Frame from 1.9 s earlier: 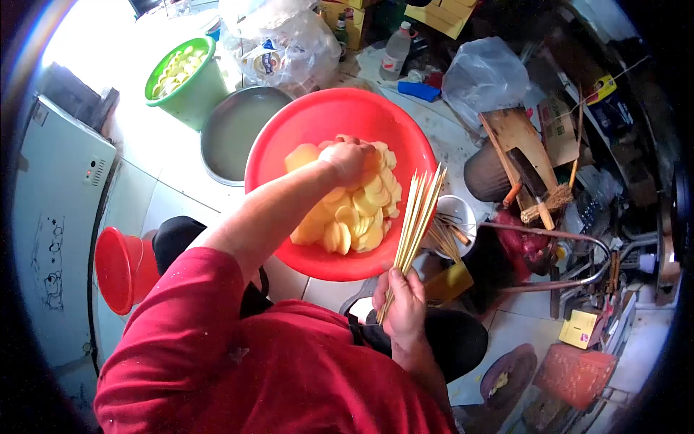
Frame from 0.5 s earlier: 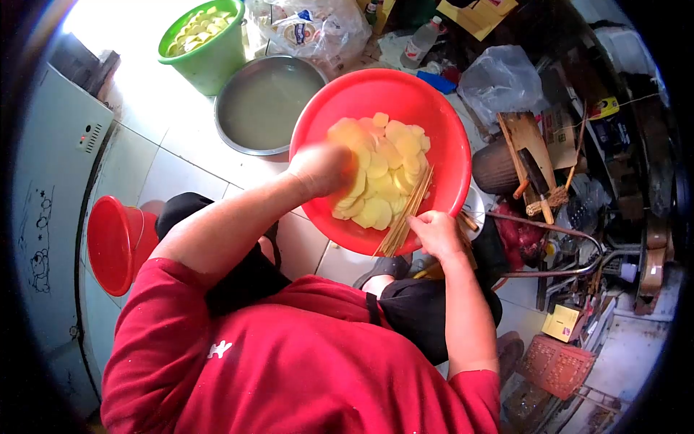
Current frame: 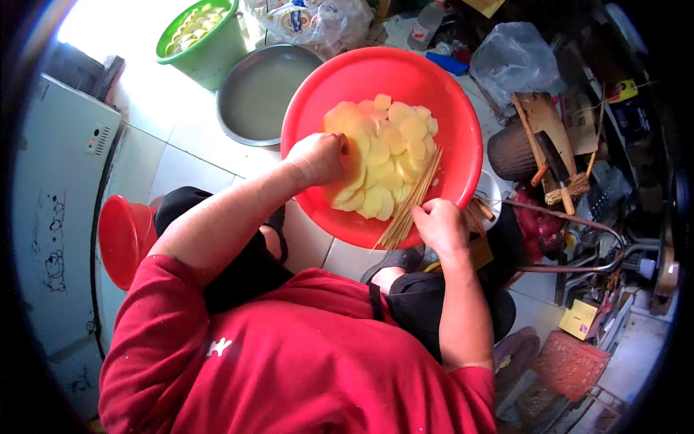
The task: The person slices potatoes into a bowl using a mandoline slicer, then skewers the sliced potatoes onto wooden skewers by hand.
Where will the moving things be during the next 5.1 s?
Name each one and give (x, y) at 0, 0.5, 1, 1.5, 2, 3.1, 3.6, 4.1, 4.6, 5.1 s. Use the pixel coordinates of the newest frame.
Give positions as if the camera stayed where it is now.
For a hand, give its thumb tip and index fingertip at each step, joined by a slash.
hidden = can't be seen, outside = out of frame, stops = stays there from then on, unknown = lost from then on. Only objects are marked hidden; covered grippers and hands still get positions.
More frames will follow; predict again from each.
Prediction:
wooden skewer: hidden (424, 199) (428, 187) (370, 197) (370, 196) (365, 176) (376, 171) (374, 173) (357, 177) (361, 180)
potato slice: hidden hidden (353, 157) (343, 129) (335, 116) (357, 150) (383, 207) (383, 209) (373, 224) (377, 224)
potato slice: hidden hidden hidden hidden hidden hidden hidden hidden (324, 97) (336, 112)
left hand: (345, 166)/(339, 156) (343, 163)/(343, 157) (336, 164)/(335, 160) (330, 115)/(333, 114) (324, 109)/(326, 103) (353, 137)/(352, 138) (356, 167)/(347, 160) (339, 160)/(336, 153) (317, 93)/(318, 86) (324, 99)/(329, 96)
right hand: (417, 210)/(422, 218) (425, 207)/(428, 216) (426, 213)/(427, 223) (384, 236)/(387, 238) (381, 234)/(384, 235) (377, 224)/(379, 221) (380, 220)/(380, 209) (383, 220)/(381, 212) (374, 236)/(371, 223) (378, 237)/(374, 221)

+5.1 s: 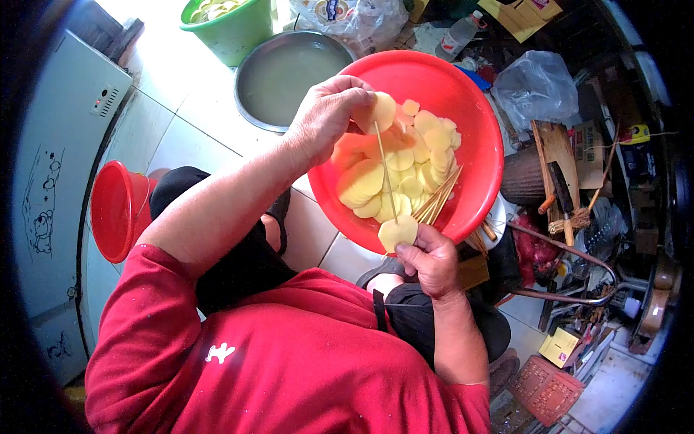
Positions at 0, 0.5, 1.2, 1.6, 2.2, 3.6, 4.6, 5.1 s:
wooden skewer: (388, 186) (389, 188) (403, 178) (399, 180) (384, 185) (398, 183) (389, 184) (383, 183)
potato slice: (376, 112) (385, 134) (404, 193) (400, 194) (389, 207) (398, 201) (393, 203) (389, 207)
potato slice: hidden hidden hidden hidden (368, 106) (398, 174) (390, 173) (383, 177)
potato slice: hidden hidden hidden hidden hidden hidden (373, 118) (360, 93)
left hand: (367, 95)/(372, 93) (382, 113)/(382, 121) (364, 174)/(357, 165) (360, 170)/(359, 163) (364, 94)/(361, 89) (397, 157)/(392, 163) (370, 114)/(366, 112) (365, 83)/(363, 80)
right hand: (398, 247)/(395, 229) (391, 243)/(390, 229) (403, 230)/(400, 220) (400, 231)/(399, 222) (394, 244)/(391, 231) (397, 238)/(395, 227) (397, 240)/(395, 227) (395, 245)/(392, 232)

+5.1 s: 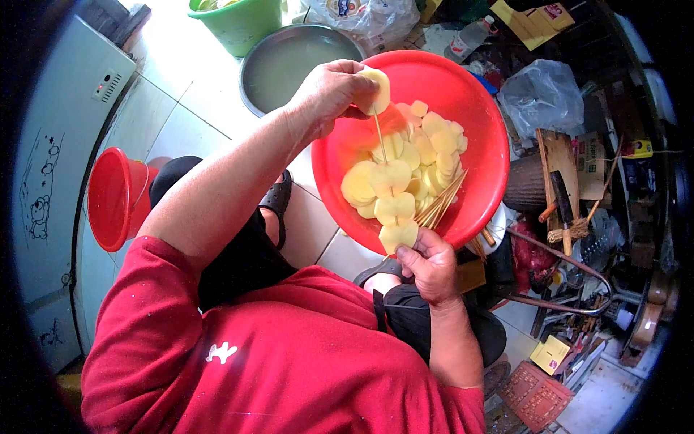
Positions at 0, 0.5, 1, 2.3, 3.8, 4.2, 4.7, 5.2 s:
wooden skewer: (390, 184) (393, 186) (398, 186) (463, 180) (452, 181) (450, 180) (446, 180) (443, 181)
potato slice: (398, 235) (398, 234) (398, 233) (456, 218) (448, 221) (445, 222) stops
potato slice: (395, 208) (396, 207) (398, 207) (462, 191) (452, 193) (449, 193) (445, 193) (443, 194)
potato slice: (390, 178) (393, 178) (400, 178) (467, 163) (456, 165) (452, 165) (448, 165) (445, 165)
potato slice: (372, 91) (385, 114) (398, 148) (471, 136) (456, 137) (453, 137) (448, 138) (444, 138)
stack of potato slices: hidden hidden hidden (383, 132) (391, 112) (390, 106) (389, 117) (378, 129)
left hand: (378, 82)/(376, 78) (382, 93)/(387, 95) (399, 128)/(394, 139) (363, 156)/(352, 149) (392, 107)/(381, 98) (389, 104)/(378, 91) (383, 113)/(377, 94) (361, 146)/(355, 144)
right hand: (399, 248)/(396, 234) (398, 246)/(396, 231) (397, 244)/(394, 231) (453, 226)/(452, 215) (446, 230)/(445, 224) (444, 230)/(443, 223) stops

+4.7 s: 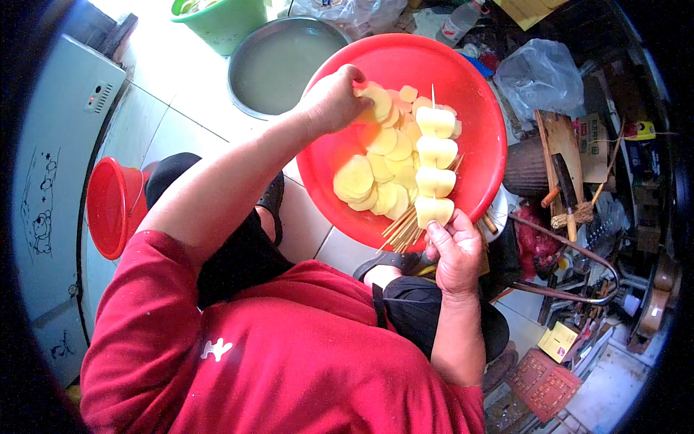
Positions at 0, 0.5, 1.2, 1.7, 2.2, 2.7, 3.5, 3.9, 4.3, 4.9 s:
wooden skewer: (436, 168) (433, 169) (432, 169) (397, 175) (397, 177) (388, 178) (391, 178) (390, 178) (423, 173) (443, 141)
potato slice: (434, 213) (432, 213) (432, 213) (408, 228) (406, 228) (396, 229) (396, 228) (395, 224) (428, 210) (450, 169)
potato slice: (436, 182) (433, 183) (432, 183) (401, 198) (401, 200) (391, 202) (392, 199) (393, 197) (425, 182) (446, 149)
potato slice: (437, 152) (434, 152) (432, 153) (396, 166) (395, 168) (389, 171) (392, 169) (387, 168) (420, 154) (437, 129)
potato slice: (436, 123) (432, 122) (431, 124) (386, 133) (387, 136) (382, 138) (387, 139) (384, 140) (415, 129) (430, 114)
stack of potato slices: (374, 104) (363, 118) hidden hidden hidden hidden hidden hidden hidden hidden
potato slice: hidden hidden (368, 126) (370, 80) (378, 92) (376, 99) (385, 116) (383, 115) (417, 108) (429, 101)
left hand: (367, 101)/(360, 82) (346, 137)/(340, 135) (354, 132)/(350, 129) (367, 69)/(368, 66) (373, 78)/(375, 79) (375, 79)/(374, 80) (388, 99)/(383, 102) (391, 126)/(388, 106) (384, 110)/(379, 104) (360, 177)/(354, 164)
right hand: (433, 222)/(431, 214) (432, 223)/(429, 212) (430, 225)/(428, 214) (410, 240)/(405, 225) (408, 241)/(403, 225) (397, 240)/(394, 229) (396, 240)/(394, 228) (394, 238)/(392, 223) (426, 221)/(424, 209) (456, 186)/(459, 175)

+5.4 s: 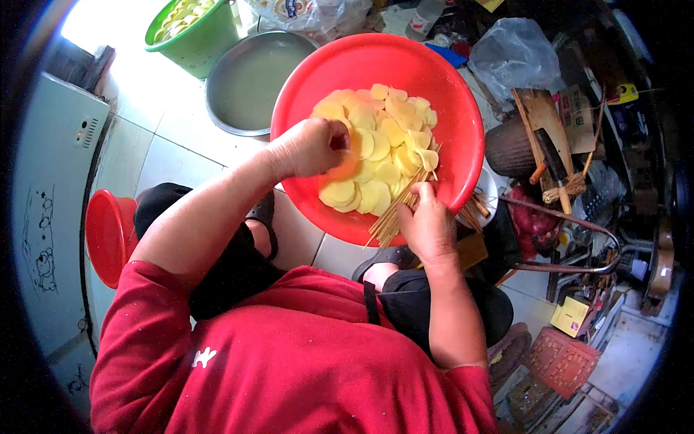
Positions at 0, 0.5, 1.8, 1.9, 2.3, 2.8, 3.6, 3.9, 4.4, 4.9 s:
wooden skewer: hidden (412, 215) (374, 194) (372, 191) (374, 171) (391, 164) (368, 167) stops
potato slice: (349, 146) (345, 135) (352, 127) (349, 125) (367, 146) (398, 198) (387, 217) stops
potato slice: hidden hidden hidden hidden hidden hidden (334, 87) (333, 84) (346, 99) (350, 106)
left hand: (337, 157)/(340, 150) (345, 127)/(347, 118) (343, 107)/(346, 106) (340, 102)/(343, 102) (362, 132)/(360, 138) (352, 140)/(353, 127) (329, 83)/(330, 76) (330, 80)/(328, 73) (337, 91)/(341, 89) (340, 91)/(342, 89)
right hand: (405, 205)/(418, 192) (409, 247)/(411, 239) (384, 239)/(386, 225) (380, 239)/(383, 228) (383, 230)/(385, 216) (394, 213)/(395, 200) (386, 231)/(383, 212) stops

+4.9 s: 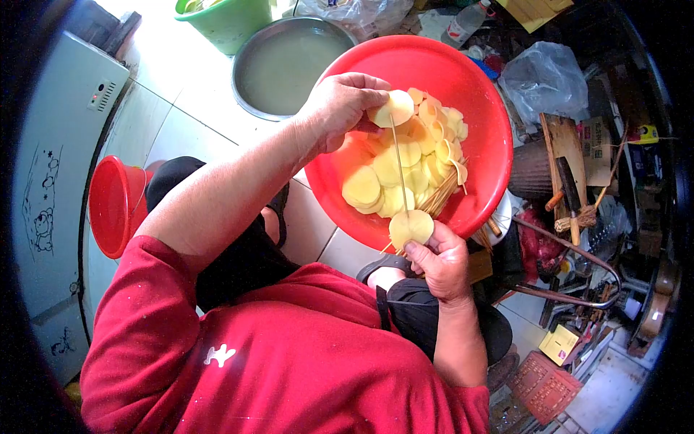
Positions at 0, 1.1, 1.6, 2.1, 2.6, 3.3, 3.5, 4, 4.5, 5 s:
wooden skewer: (402, 178) (438, 173) (426, 176) (409, 174) (410, 177) (417, 179) (441, 173) (454, 173) (452, 172) (415, 178)
potato slice: (411, 229) (438, 214) (430, 222) (418, 229) (419, 229) (420, 224) (440, 216) (452, 215) (451, 216) (424, 230)
potato slice: (391, 109) (438, 182) (427, 191) (413, 198) (414, 197) (418, 194) (441, 185) (453, 184) (452, 184) (418, 199)
potato slice: hidden hidden (401, 137) (392, 83) (400, 106) (416, 163) (441, 152) (456, 151) (453, 152) (411, 166)
left hand: (384, 91)/(385, 89) (399, 152)/(396, 140) (395, 142)/(392, 135) (391, 74)/(391, 70) (395, 88)/(401, 88) (418, 146)/(413, 151) (407, 123)/(405, 127) (400, 172)/(400, 147) (396, 154)/(391, 144) (394, 117)/(395, 114)
right hand: (408, 243)/(406, 223) (432, 226)/(433, 211) (424, 236)/(425, 219) (416, 243)/(414, 224) (415, 241)/(414, 222) (417, 235)/(417, 218) (435, 229)/(435, 216) (446, 226)/(447, 217) (446, 228)/(446, 215) (422, 241)/(421, 226)

